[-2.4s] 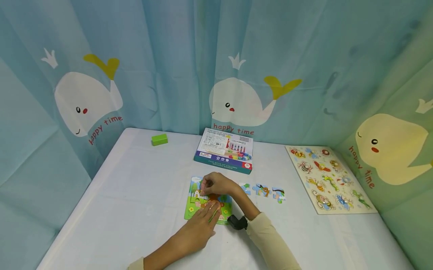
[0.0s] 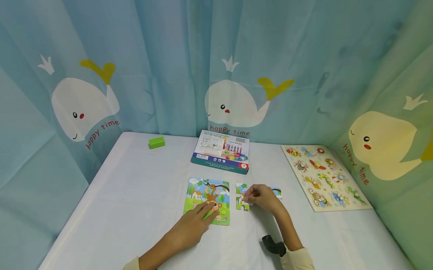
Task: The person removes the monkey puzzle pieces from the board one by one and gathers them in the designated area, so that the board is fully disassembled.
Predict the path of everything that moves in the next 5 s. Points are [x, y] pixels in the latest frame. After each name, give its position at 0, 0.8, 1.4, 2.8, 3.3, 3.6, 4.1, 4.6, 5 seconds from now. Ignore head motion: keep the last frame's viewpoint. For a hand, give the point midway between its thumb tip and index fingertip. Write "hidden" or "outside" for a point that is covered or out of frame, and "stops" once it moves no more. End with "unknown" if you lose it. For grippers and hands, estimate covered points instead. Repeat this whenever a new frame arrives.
right hand: [254, 198] [255, 199] [253, 197] [218, 189] [216, 189] [216, 189] [217, 188] [218, 190] [223, 183]

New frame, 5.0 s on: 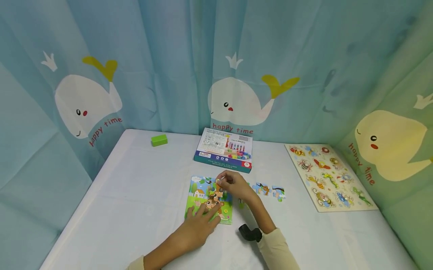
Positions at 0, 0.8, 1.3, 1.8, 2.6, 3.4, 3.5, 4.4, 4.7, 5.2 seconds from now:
monkey body puzzle piece: [216, 194] [241, 191] [263, 206] [264, 207] hidden [265, 204] stops
left hand: [225, 226] [219, 218] [221, 216] [221, 216] [220, 217] [214, 220] [215, 220] [217, 220] [219, 220] [221, 221]
right hand: [226, 182] [251, 183] [273, 195] [274, 200] [243, 193] [228, 198] [228, 198] [229, 194] stops

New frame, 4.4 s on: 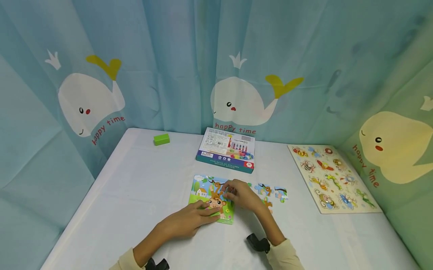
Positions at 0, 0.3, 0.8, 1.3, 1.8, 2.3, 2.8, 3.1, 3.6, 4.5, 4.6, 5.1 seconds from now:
monkey ear and tree puzzle piece: [226, 199] [226, 199] [226, 199] [226, 199] [226, 199] [226, 199] [226, 199] [225, 199] [228, 193] [256, 192] [265, 195] [284, 212]
left hand: [219, 220] [221, 221] [223, 222] [224, 222] [229, 221] [232, 230] stops
right hand: [231, 194] [232, 194] [234, 193] [234, 199] [232, 200] [233, 199] [235, 199] [235, 198] [236, 190] [268, 184] [278, 189] [298, 206]

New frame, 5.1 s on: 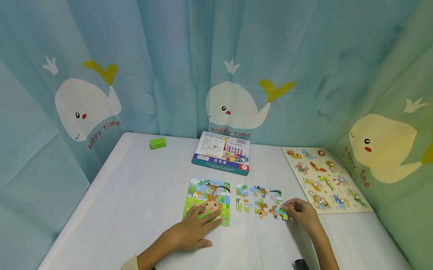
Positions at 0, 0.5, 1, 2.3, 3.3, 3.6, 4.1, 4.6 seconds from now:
right hand: [292, 206] [291, 206] [291, 206] [240, 186] [206, 208] [204, 206] stops

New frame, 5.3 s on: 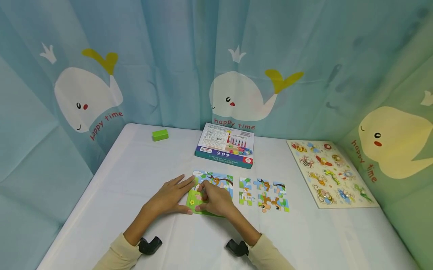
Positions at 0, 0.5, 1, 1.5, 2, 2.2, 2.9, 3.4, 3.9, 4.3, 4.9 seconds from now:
green flowered corner puzzle piece: [195, 202] [195, 202] [195, 202] [200, 198] [211, 196] [220, 195] [243, 217] stops
right hand: [206, 201] [205, 201] [208, 194] [213, 189] [225, 189] [234, 190] [256, 211] [257, 212] [257, 211] [247, 203] [221, 204]

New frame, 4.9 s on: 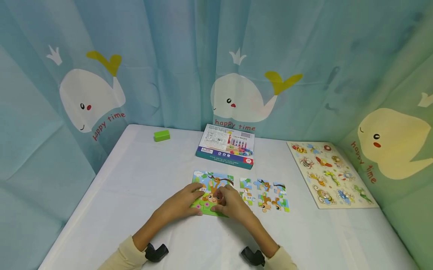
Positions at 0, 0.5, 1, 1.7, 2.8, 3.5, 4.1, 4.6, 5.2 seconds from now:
green grassy edge puzzle piece: [210, 205] [210, 205] [210, 205] [210, 204] [225, 197] [264, 206] [268, 217] [267, 220] [267, 221]
right hand: [221, 203] [221, 205] [221, 206] [221, 203] [238, 192] [276, 200] [280, 211] [278, 214] [278, 214]

